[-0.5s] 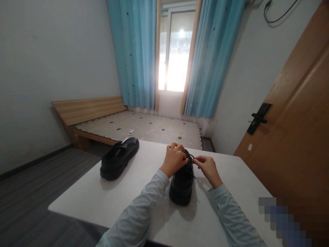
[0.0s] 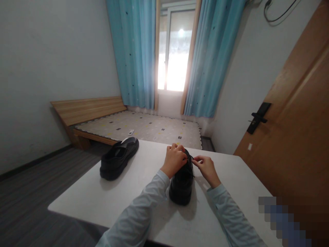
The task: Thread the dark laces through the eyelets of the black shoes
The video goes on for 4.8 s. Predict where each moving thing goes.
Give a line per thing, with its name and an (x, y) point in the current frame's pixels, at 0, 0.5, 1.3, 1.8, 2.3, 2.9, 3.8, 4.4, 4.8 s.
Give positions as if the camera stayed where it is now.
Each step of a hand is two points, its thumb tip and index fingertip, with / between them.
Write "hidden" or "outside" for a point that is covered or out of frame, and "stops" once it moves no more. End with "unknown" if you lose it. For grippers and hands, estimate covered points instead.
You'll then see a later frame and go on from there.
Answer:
dark shoelace: (190, 159) (190, 160) (188, 155) (184, 155) (182, 154) (181, 156) (180, 156) (180, 156) (180, 159)
left hand: (187, 160)/(187, 159) (187, 161)/(186, 161) (182, 151)/(182, 151) (177, 143)/(177, 145) (163, 134)/(163, 137) (159, 134)/(160, 136) (154, 130)/(154, 132) (173, 145)/(172, 144) (176, 157)/(175, 156)
right hand: (191, 160)/(192, 161) (191, 160)/(193, 163) (198, 157)/(199, 155) (198, 155)/(199, 157) (195, 159)/(195, 160) (193, 159)/(195, 161) (192, 161)/(193, 162) (189, 159)/(187, 158) (186, 159)/(183, 158)

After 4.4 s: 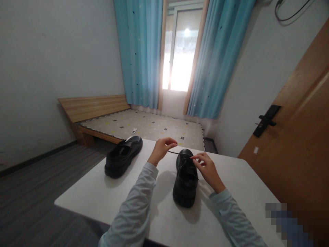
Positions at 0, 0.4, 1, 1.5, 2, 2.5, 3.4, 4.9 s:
dark shoelace: (185, 156) (184, 160) (183, 160) (183, 159) (183, 160) (183, 159) (191, 156) (193, 160)
left hand: (177, 145)/(177, 144) (180, 157)/(179, 156) (180, 160)/(180, 157) (179, 160)/(181, 156) (179, 160)/(180, 156) (181, 156)/(182, 154) (191, 167)/(190, 155) (189, 171)/(189, 155)
right hand: (194, 160)/(191, 159) (191, 159)/(187, 159) (191, 157)/(186, 159) (186, 156)/(186, 163) (185, 159)/(186, 164) (185, 159)/(184, 162) (208, 151)/(209, 154) (215, 152)/(214, 157)

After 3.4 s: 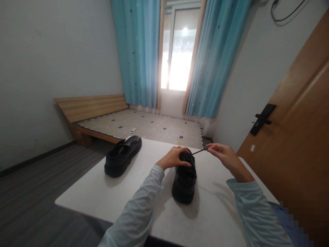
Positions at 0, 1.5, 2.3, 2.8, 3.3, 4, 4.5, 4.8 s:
dark shoelace: (191, 155) (192, 158) (190, 159) (191, 160) (190, 160) (187, 159) (188, 161) (187, 162)
left hand: (190, 165)/(190, 154) (189, 169)/(189, 154) (189, 169)/(190, 152) (190, 164)/(190, 161) (190, 163)/(190, 162) (186, 154)/(183, 155) (186, 152)/(182, 155) (186, 155)/(183, 157)
right hand: (207, 149)/(208, 152) (213, 150)/(213, 155) (195, 160)/(196, 159) (192, 160)/(195, 160) (191, 161)/(193, 161) (191, 165)/(194, 158) stops

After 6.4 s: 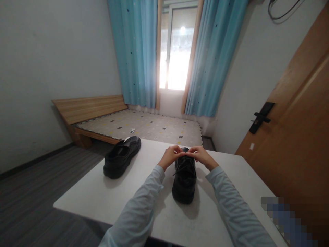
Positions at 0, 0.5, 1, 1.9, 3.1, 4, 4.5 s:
right hand: (186, 154)/(187, 156) (188, 152)/(191, 154) (191, 154)/(194, 156) (193, 158)/(190, 158) (194, 161)/(194, 157) (192, 158)/(195, 161) (194, 161)/(198, 163)

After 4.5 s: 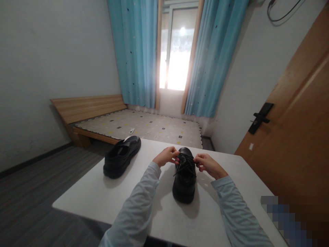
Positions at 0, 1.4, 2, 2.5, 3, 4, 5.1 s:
left hand: (181, 152)/(177, 154) (176, 155)/(183, 154) (187, 159)/(186, 158) (184, 159)/(183, 158) (178, 158)/(178, 158) (189, 157)/(186, 154) (181, 154)/(178, 156)
right hand: (193, 160)/(198, 162) (194, 162)/(193, 161) (188, 159)/(190, 162) (192, 160)/(193, 162) (197, 163)/(199, 165) (192, 154)/(192, 156) (193, 158)/(199, 161)

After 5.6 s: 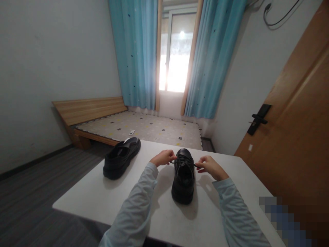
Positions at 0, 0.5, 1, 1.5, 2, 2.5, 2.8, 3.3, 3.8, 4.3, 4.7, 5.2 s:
dark shoelace: (185, 162) (184, 162) (185, 160) (189, 161) (192, 161) (189, 159) (192, 161) (188, 163) (188, 163) (185, 162) (187, 165) (186, 166)
left hand: (177, 157)/(174, 159) (177, 158)/(173, 160) (179, 157)/(178, 157) (187, 166)/(189, 164) (190, 166)/(188, 166) (192, 168)/(189, 168) (191, 169)/(189, 169) (187, 158)/(190, 159) (193, 165)/(193, 164) (188, 173)/(191, 176) (188, 175)/(192, 178) (188, 179)/(193, 183)
right hand: (194, 164)/(199, 165) (193, 165)/(198, 166) (190, 157)/(194, 159) (189, 169)/(187, 156) (191, 171)/(187, 155) (193, 171)/(187, 155) (193, 171)/(186, 153) (180, 167)/(181, 154) (183, 164)/(184, 151) (182, 164)/(185, 152) (180, 164)/(184, 153) (179, 164)/(183, 155)

